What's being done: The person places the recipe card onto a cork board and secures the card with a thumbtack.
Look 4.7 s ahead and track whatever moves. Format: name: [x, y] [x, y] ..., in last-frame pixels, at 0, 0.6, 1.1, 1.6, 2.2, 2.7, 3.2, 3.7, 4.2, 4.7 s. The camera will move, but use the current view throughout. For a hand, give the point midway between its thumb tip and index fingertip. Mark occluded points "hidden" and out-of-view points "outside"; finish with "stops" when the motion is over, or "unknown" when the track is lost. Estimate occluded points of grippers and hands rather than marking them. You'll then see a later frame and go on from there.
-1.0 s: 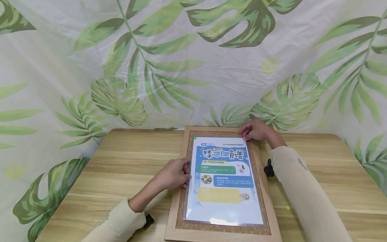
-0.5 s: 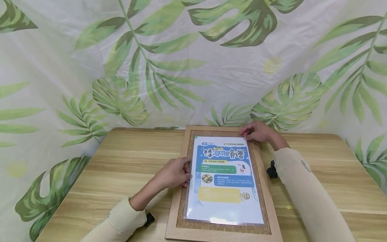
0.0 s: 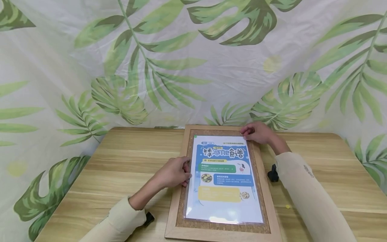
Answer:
right hand: [235, 135] [239, 140] [246, 154] [252, 163] [260, 176] [266, 187] [272, 197] [274, 204] stops

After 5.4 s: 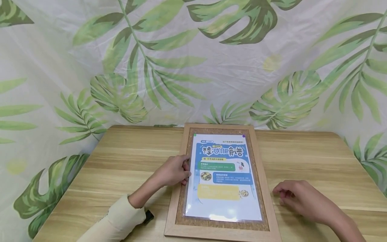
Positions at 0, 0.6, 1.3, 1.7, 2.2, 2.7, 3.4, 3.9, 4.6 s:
right hand: [267, 196] [254, 189] [237, 183] [225, 188] [211, 192] [192, 197] [179, 202] stops

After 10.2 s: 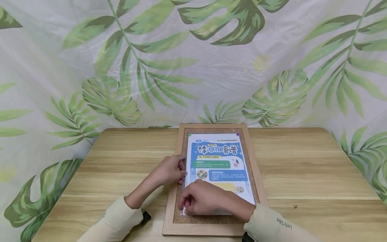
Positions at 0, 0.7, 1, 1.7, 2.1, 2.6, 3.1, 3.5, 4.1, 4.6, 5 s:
right hand: [178, 209] [177, 208] [177, 208] [179, 208] [186, 210] [200, 208] [216, 206] [225, 206] [245, 205] [256, 203] [268, 203]

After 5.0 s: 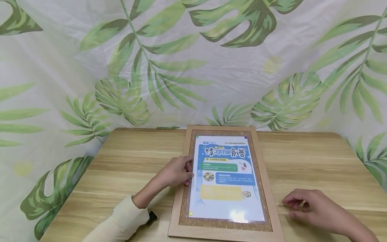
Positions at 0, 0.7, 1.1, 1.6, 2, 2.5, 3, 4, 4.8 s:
right hand: [277, 209] [294, 211] [294, 212] [290, 210] [277, 208] [260, 210] [253, 215] [251, 218] [250, 218]

